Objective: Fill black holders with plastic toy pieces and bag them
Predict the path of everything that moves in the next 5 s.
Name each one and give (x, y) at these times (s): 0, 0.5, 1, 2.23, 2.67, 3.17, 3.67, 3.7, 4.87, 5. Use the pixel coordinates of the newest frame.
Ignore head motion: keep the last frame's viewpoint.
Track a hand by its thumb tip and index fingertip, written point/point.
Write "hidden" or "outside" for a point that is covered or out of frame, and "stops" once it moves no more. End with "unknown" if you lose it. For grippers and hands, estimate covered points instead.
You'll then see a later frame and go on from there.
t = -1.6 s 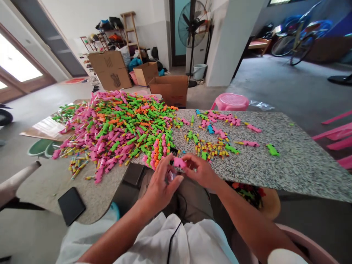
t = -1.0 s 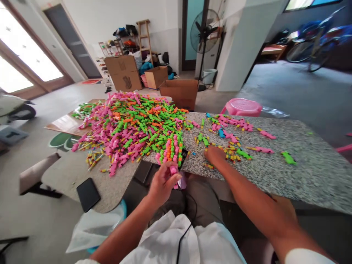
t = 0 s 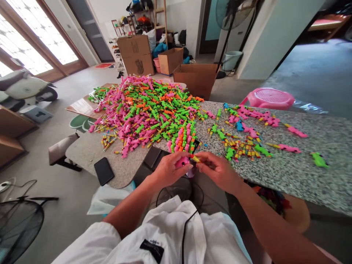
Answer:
pink bear-shaped toy pen: (184, 161) (184, 166) (189, 177) hidden hidden hidden hidden hidden hidden hidden
small yellow pen cap: (196, 159) (194, 166) (195, 177) hidden hidden hidden hidden hidden hidden hidden
pink bear-shaped toy pen: (251, 132) (251, 132) (251, 132) (251, 132) (251, 132) (251, 132) (251, 132) (251, 132) (243, 128) (233, 131)
green bear-shaped toy pen: (221, 135) (221, 135) (221, 135) (221, 135) (221, 135) (218, 133) (218, 134) (218, 133) (211, 136) (211, 136)
left hand: (192, 166)/(191, 156) (191, 171)/(194, 164) (192, 179)/(193, 177) (174, 155)/(173, 153) (174, 154)/(173, 153) (164, 145)/(162, 141) (165, 150)/(163, 146) (165, 150)/(163, 146) (161, 142)/(158, 137) (179, 146)/(180, 140)
right hand: (198, 165)/(194, 158) (200, 168)/(191, 163) (199, 180)/(191, 177) unknown

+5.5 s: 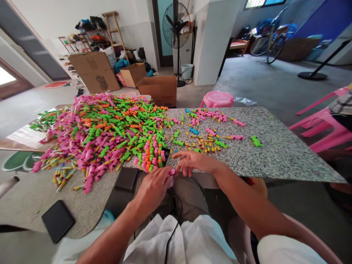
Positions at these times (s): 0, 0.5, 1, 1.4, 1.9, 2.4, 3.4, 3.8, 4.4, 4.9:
pink bear-shaped toy pen: (172, 173) (157, 177) (161, 176) (162, 180) (165, 186) (166, 177) (164, 147) (162, 149) (162, 149) hidden
small yellow pen cap: hidden hidden (168, 174) (170, 177) (173, 188) (177, 179) hidden hidden hidden hidden
left hand: (170, 178)/(174, 167) (160, 181)/(163, 169) (163, 182)/(164, 166) (164, 185)/(166, 170) (168, 192)/(170, 178) (158, 188)/(163, 175) (147, 171)/(146, 169) (148, 171)/(146, 167) (148, 172)/(146, 169) (147, 172)/(148, 172)
right hand: (178, 162)/(174, 158) (194, 143)/(195, 144) (171, 176)/(168, 172) (173, 178)/(167, 175) (177, 189)/(170, 187) (179, 182)/(175, 181) (165, 153)/(165, 154) (171, 150)/(170, 150) (185, 141)/(185, 143) (176, 121)/(176, 120)

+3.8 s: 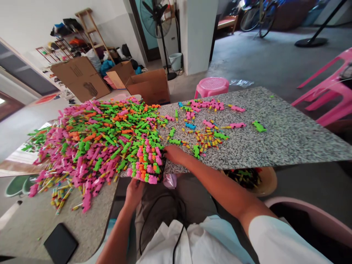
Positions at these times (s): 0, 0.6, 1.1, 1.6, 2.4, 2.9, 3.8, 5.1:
pink bear-shaped toy pen: (170, 118) (170, 118) (167, 117) (165, 125) (161, 153) (181, 138) (157, 144) (157, 144)
left hand: (146, 178)/(144, 174) (145, 179)/(144, 176) (145, 180)/(147, 179) (119, 170)/(119, 165) (149, 182)/(148, 173) (129, 183)/(126, 175) (144, 179)/(144, 179) (144, 179)/(145, 174)
right hand: (167, 152)/(167, 152) (182, 139)/(182, 141) (169, 119)/(170, 117) (168, 125)/(164, 125) (171, 161)/(170, 148) (168, 149)/(168, 151) (161, 149)/(159, 150) (162, 148)/(161, 149)

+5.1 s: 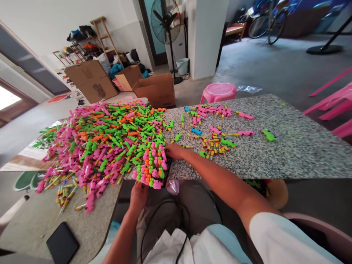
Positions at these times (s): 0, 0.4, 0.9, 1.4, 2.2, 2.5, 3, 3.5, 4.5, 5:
black holder with colorful toy pens: (152, 167) (152, 166) (153, 166) (152, 165) (151, 164) (152, 164) (152, 164) (153, 165) (155, 169) (164, 179)
green bear-shaped toy pen: (178, 137) (176, 134) (174, 134) (171, 144) (165, 148) hidden hidden hidden hidden hidden
green bear-shaped toy pen: (182, 151) (182, 151) (182, 151) (182, 151) (182, 151) (182, 151) (175, 147) (168, 155) (167, 158) (167, 158)
orange bear-shaped toy pen: hidden hidden hidden hidden hidden hidden hidden hidden (158, 111) (149, 113)
right hand: (166, 153)/(165, 154) (172, 141)/(172, 141) (171, 144)/(173, 144) (166, 153)/(167, 156) (166, 155)/(167, 156) (189, 148)/(187, 147) (177, 155)/(175, 155) (170, 161)/(170, 160) (170, 164)/(169, 164) (155, 113)/(154, 110)

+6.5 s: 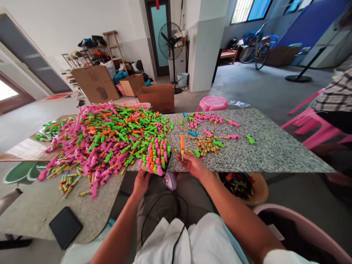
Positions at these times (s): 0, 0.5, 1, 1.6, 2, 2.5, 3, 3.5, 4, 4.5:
orange bear-shaped toy pen: (182, 142) (173, 138) (173, 141) (168, 144) (169, 144) (169, 144) hidden hidden hidden hidden
right hand: (182, 156)/(181, 154) (172, 149)/(172, 148) (170, 149)/(169, 149) (172, 151)/(171, 152) (169, 157)/(168, 157) (168, 157)/(168, 158) (171, 156)/(170, 148) (168, 155)/(168, 149) (168, 155)/(168, 151) (175, 158)/(174, 154)

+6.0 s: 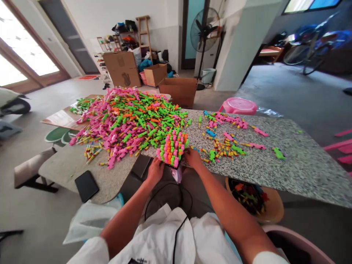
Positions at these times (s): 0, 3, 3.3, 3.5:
black holder with colorful toy pens: (173, 149) (188, 149) stops
clear plastic bag: hidden hidden (179, 173) (173, 182)
left hand: (164, 162)/(165, 159) (151, 184)/(152, 180) (159, 190)/(159, 183) (160, 190)/(159, 179)

